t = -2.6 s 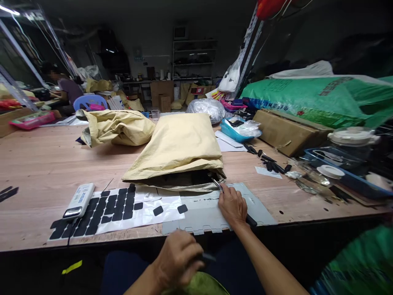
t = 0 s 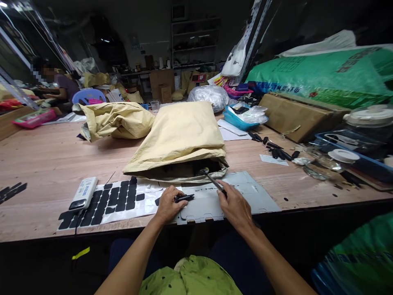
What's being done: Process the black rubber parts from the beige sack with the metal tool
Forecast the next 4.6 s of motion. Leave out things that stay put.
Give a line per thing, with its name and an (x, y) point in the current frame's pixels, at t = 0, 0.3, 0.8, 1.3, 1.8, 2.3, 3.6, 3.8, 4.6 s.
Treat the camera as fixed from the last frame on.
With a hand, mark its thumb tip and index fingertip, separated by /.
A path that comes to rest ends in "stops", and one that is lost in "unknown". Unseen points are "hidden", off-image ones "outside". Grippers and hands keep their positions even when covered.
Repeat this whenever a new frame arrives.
small metal hammer with black handle: (222, 190) (199, 206) (200, 208) (223, 183) (225, 184) (226, 185) (218, 187) (202, 207) (202, 211)
black rubber part: (184, 198) (182, 198) (183, 199) (185, 199) (199, 256) hidden hidden hidden hidden
left hand: (185, 200)/(185, 197) (185, 200)/(185, 197) (185, 201)/(185, 199) (184, 201)/(184, 198) (193, 256)/(196, 246) (205, 254)/(210, 247) (183, 199)/(183, 196) stops
right hand: (220, 191)/(216, 180) (204, 213)/(195, 196) (204, 217)/(195, 200) (221, 184)/(218, 176) (220, 182)/(219, 174) (220, 181)/(219, 174) (217, 189)/(213, 179) (205, 210)/(198, 196) (206, 216)/(200, 201)

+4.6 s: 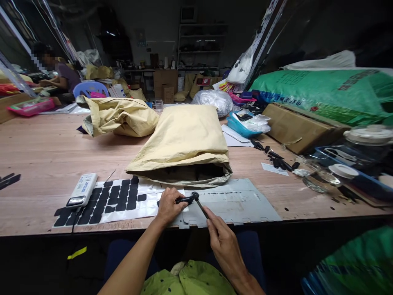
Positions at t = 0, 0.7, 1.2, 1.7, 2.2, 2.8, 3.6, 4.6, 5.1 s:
small metal hammer with black handle: (206, 215) (228, 190) (229, 191) (229, 190) (229, 191) (205, 216) (217, 206) (229, 195) (230, 195)
black rubber part: (184, 200) (190, 226) hidden hidden hidden hidden hidden hidden hidden
left hand: (185, 201)/(186, 199) (189, 229)/(189, 222) (199, 239)/(201, 236) (197, 173)/(191, 174) (188, 204)/(188, 200) (188, 203)/(189, 199) (187, 203)/(189, 199) (176, 251)/(178, 240) (171, 171)/(171, 173)
right hand: (209, 220)/(203, 204) (222, 186)/(221, 178) (222, 186)/(221, 179) (223, 186)/(221, 178) (222, 186)/(221, 178) (208, 222)/(201, 206) (219, 209)/(213, 196) (225, 192)/(220, 182) (225, 191)/(220, 182)

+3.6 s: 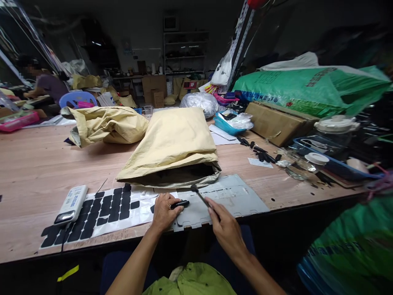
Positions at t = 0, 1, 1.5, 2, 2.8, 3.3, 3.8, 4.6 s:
small metal hammer with black handle: (208, 206) (220, 193) (221, 194) (220, 194) (217, 193) (195, 216) (196, 219) (215, 192)
black rubber part: hidden hidden hidden hidden (178, 206) (176, 207) (176, 207) (181, 223)
left hand: (181, 206)/(182, 202) (174, 257)/(175, 246) (163, 175)/(163, 178) (160, 174)/(157, 174) (180, 209)/(180, 205) (179, 210)/(179, 206) (179, 209)/(179, 206) (185, 230)/(185, 225)
right hand: (210, 208)/(204, 196) (216, 191)/(211, 182) (216, 190)/(211, 182) (216, 190)/(211, 182) (215, 195)/(210, 185) (199, 222)/(190, 208) (202, 222)/(193, 209) (209, 188)/(205, 180)

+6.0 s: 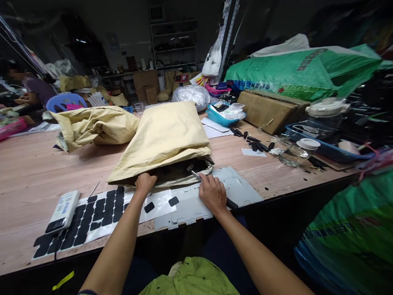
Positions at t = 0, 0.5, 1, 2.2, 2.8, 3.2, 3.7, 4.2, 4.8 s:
small metal hammer with black handle: (209, 185) (210, 186) (195, 214) (191, 215) (216, 188) stops
left hand: (155, 176)/(152, 178) (175, 207)/(176, 202) (176, 207)/(177, 202) (175, 207)/(177, 203) (174, 207)/(176, 202) (176, 210)/(176, 207) (171, 256)/(171, 255) (191, 252)/(199, 249) (180, 212)/(185, 212)
right hand: (203, 184)/(200, 175) (202, 183)/(200, 175) (197, 217)/(190, 201) (195, 221)/(187, 205) (211, 187)/(206, 179) (209, 182)/(206, 175) stops

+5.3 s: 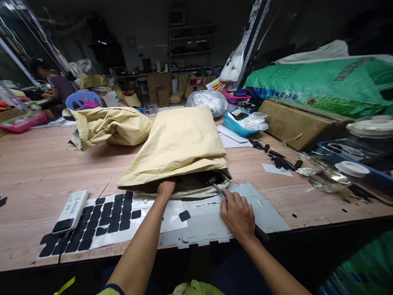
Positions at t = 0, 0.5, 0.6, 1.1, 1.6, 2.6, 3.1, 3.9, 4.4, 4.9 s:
small metal hammer with black handle: (232, 205) (232, 204) (232, 205) (231, 204) (202, 237) (229, 207) stops
black rubber part: hidden hidden (184, 194) (185, 216) (184, 217) (185, 216) (185, 270) hidden hidden hidden
right hand: (225, 199)/(223, 189) (225, 199)/(223, 189) (225, 199)/(223, 189) (226, 198)/(223, 190) (205, 246)/(196, 226) (223, 202)/(217, 192) stops

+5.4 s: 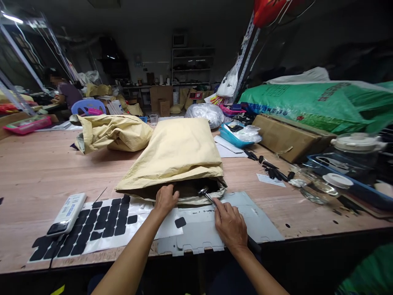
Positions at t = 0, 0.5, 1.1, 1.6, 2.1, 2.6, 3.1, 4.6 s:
small metal hammer with black handle: (224, 216) (224, 214) (224, 214) (211, 231) (197, 245) (200, 248) (224, 215) (225, 216)
right hand: (218, 208)/(214, 198) (219, 208)/(214, 198) (219, 207)/(214, 199) (212, 239)/(209, 223) (199, 253)/(192, 232) (203, 254)/(195, 233) (220, 212)/(213, 201) (219, 210)/(215, 200)

